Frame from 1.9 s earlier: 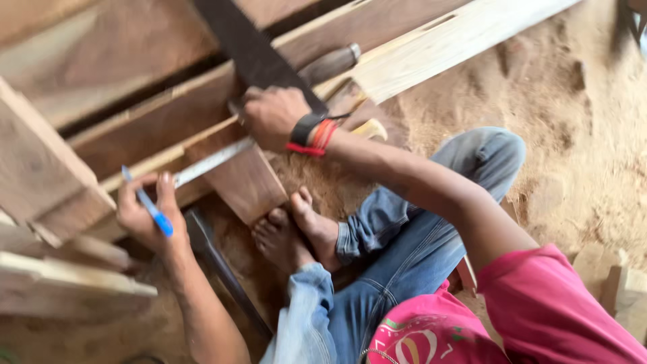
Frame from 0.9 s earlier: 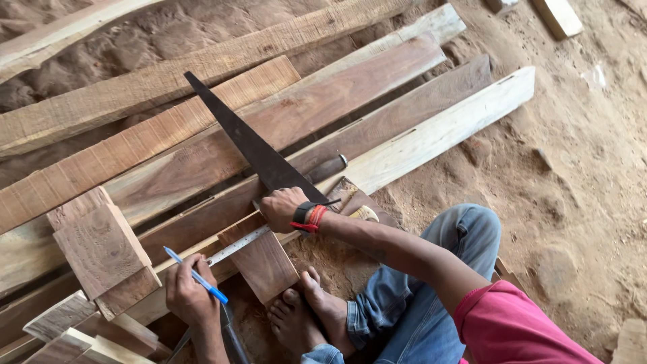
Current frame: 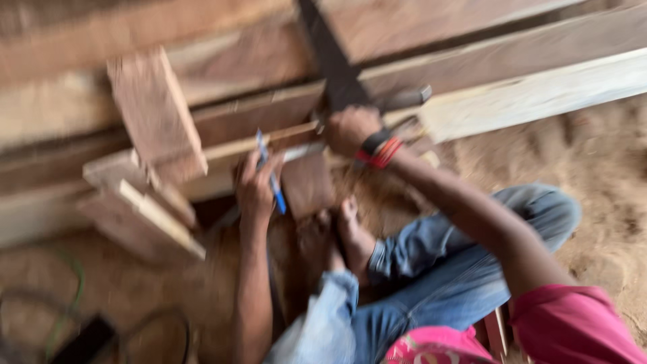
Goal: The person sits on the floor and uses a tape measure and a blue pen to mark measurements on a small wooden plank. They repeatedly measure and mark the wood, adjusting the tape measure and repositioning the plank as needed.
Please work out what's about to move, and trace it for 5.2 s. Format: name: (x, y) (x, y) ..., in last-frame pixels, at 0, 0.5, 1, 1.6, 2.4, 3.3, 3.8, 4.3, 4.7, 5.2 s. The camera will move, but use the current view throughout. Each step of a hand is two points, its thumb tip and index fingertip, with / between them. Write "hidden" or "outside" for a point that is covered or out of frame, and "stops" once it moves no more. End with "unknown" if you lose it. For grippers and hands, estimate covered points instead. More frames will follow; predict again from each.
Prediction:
blue pen: (271, 175) (274, 158) (276, 161) (278, 174) outside (276, 145) (223, 38) outside (297, 139) (305, 159)
white tape measure: (308, 150) (316, 136) (319, 138) (316, 148) (313, 152) (313, 145) (307, 144) (309, 142) (317, 143) (321, 144)
left hand: (281, 164)/(280, 155) (288, 149)/(284, 142) (290, 151)/(286, 146) (290, 162)/(286, 155) outside (282, 128)/(290, 115) unknown
right hand: (331, 131)/(341, 137) (335, 120)/(332, 121) (338, 124)/(339, 118) (331, 136)/(333, 129) (337, 136)/(334, 135) (328, 134)/(328, 127) (328, 133)/(327, 128) (329, 131)/(328, 124) (325, 132)/(330, 128) (330, 130)/(331, 128)

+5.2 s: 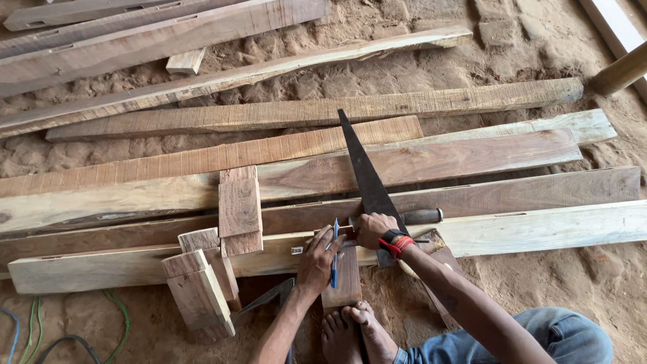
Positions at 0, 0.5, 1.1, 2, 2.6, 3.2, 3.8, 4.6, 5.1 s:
blue pen: (335, 255) (334, 255) (333, 255) (334, 255) (311, 245) (324, 257) (322, 257) (327, 243) (328, 243)
left hand: (339, 249)/(343, 235) (339, 250)/(343, 236) (336, 250)/(341, 237) (340, 251)/(342, 236) (325, 233)/(331, 231) (335, 247)/(336, 235) (335, 248)/(336, 237) (346, 235)/(347, 234) (345, 235)/(348, 234)
right hand: (359, 233)/(361, 233) (356, 234)/(359, 233) (356, 236)/(358, 233) (355, 234)/(360, 232) (365, 242)/(376, 229) (372, 233)/(372, 233) stops

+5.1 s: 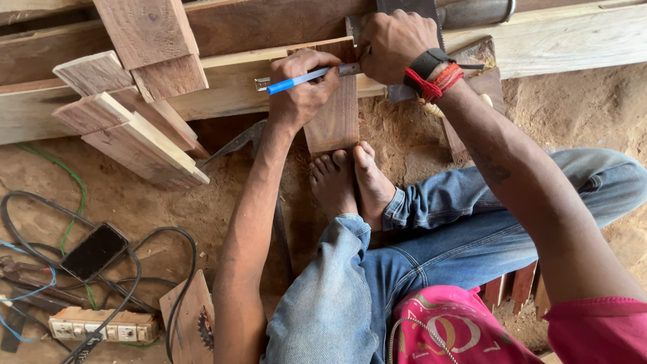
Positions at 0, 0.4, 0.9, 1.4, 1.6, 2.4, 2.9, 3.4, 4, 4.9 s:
blue pen: (302, 78) (304, 78) (302, 78) (302, 77) (303, 78) (299, 63) stops
white tape measure: (350, 69) (351, 68) (351, 69) (350, 68) (351, 69) (349, 50) stops
left hand: (330, 65)/(334, 61) (332, 65)/(335, 62) (332, 64)/(334, 60) (332, 64)/(334, 61) (333, 64)/(335, 61) (326, 49)/(328, 43) (326, 48)/(329, 41) (326, 47)/(328, 38) (328, 45)/(330, 37) (329, 41)/(331, 36)
right hand: (373, 53)/(370, 43) (378, 53)/(374, 44) (375, 53)/(368, 43) (375, 55)/(367, 46) (376, 55)/(368, 44) (367, 38)/(361, 32) (369, 33)/(365, 31) (369, 33)/(365, 30) (366, 36)/(363, 31) (364, 29)/(366, 26)

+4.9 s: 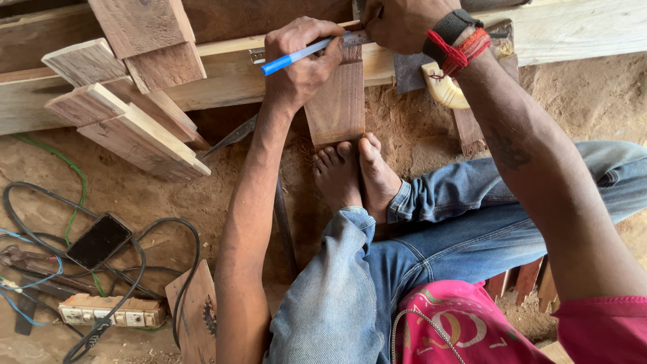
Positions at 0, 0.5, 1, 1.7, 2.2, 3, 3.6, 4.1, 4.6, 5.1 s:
blue pen: (302, 54) (304, 53) (306, 51) (263, 67) (276, 86) (275, 85) (276, 79) stops
white tape measure: (357, 37) (357, 37) hidden hidden (411, 128) stops
hand saw with cream handle: (408, 73) (408, 73) (408, 73) (408, 73) (408, 73) (389, 20) (388, 15) (391, 8) stops
small dark wooden plank: (336, 90) (336, 90) (336, 90) (336, 90) (336, 90) (332, 92) (332, 89) (351, 135) stops
left hand: (334, 34)/(337, 28) (335, 32)/(337, 27) (335, 28)/(336, 23) (278, 38)/(284, 22) (290, 59)/(293, 42) (290, 60)/(293, 45) (292, 55)/(294, 40) (295, 52)/(296, 39) (295, 52)/(297, 38) (290, 59)/(298, 34)

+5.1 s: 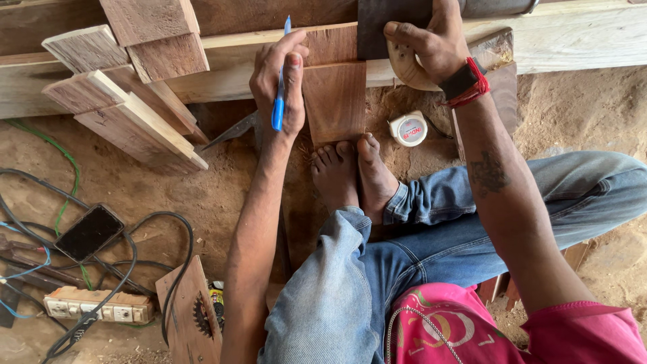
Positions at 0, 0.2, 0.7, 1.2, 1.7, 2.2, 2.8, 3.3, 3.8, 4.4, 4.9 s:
blue pen: (281, 76) (293, 73) (341, 76) (342, 95) (339, 60) outside outside outside (528, 34) (201, 48) (291, 98)
hand saw with cream handle: (390, 12) (391, 12) (393, 10) outside outside outside outside outside outside outside outside
left hand: (293, 57)/(301, 34) (298, 57)/(304, 29) (355, 58)/(351, 44) (359, 74)/(359, 71) (375, 39)/outside unknown
right hand: (390, 30)/outside (391, 30)/outside (392, 32)/outside (397, 41)/outside (393, 45)/(398, 1) (392, 47)/(401, 2) (390, 50)/(398, 4) (390, 53)/(398, 11) (395, 53)/(400, 12) (444, 21)/(454, 6) outside

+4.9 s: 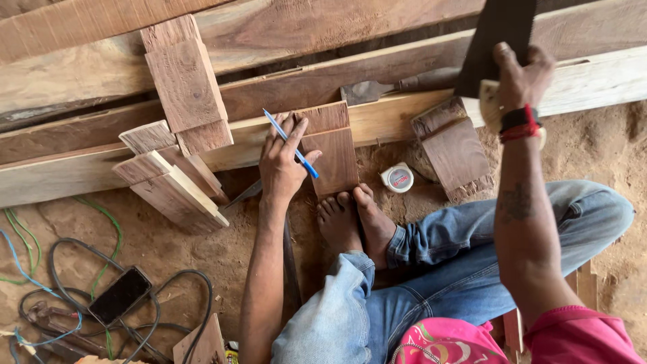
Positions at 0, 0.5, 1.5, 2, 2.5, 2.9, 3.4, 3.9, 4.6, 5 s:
blue pen: (291, 145) (291, 144) (310, 202) (310, 201) (329, 203) (323, 187) (330, 184) (328, 182) (260, 114) (261, 128)
white tape measure: (397, 178) (397, 178) hidden hidden hidden hidden (412, 206) (392, 173) (387, 101) (381, 111)
hand saw with cream handle: (501, 30) (526, 43) (516, 64) stops
small dark wooden plank: (329, 150) (329, 150) (327, 177) (328, 168) (352, 165) (354, 147) (362, 149) (365, 139) stops
left hand: (320, 157)/(303, 121) (322, 156)/(298, 116) (337, 196)/(303, 174) (334, 193)/(302, 177) (349, 200)/(327, 179) (347, 184)/(325, 167) (356, 186)/(333, 165) (351, 174)/(341, 161) (283, 102)/(281, 101) (281, 114)/(273, 114)
right hand: (504, 49)/(515, 46) (527, 65)/(545, 61) (389, 210)/(379, 184) (356, 181)/(357, 165) (374, 185)/(377, 169) (397, 196)/(383, 174) (409, 211)/(403, 181) (392, 182)/(383, 154) (405, 99)/(410, 96) (404, 102)/(416, 109)

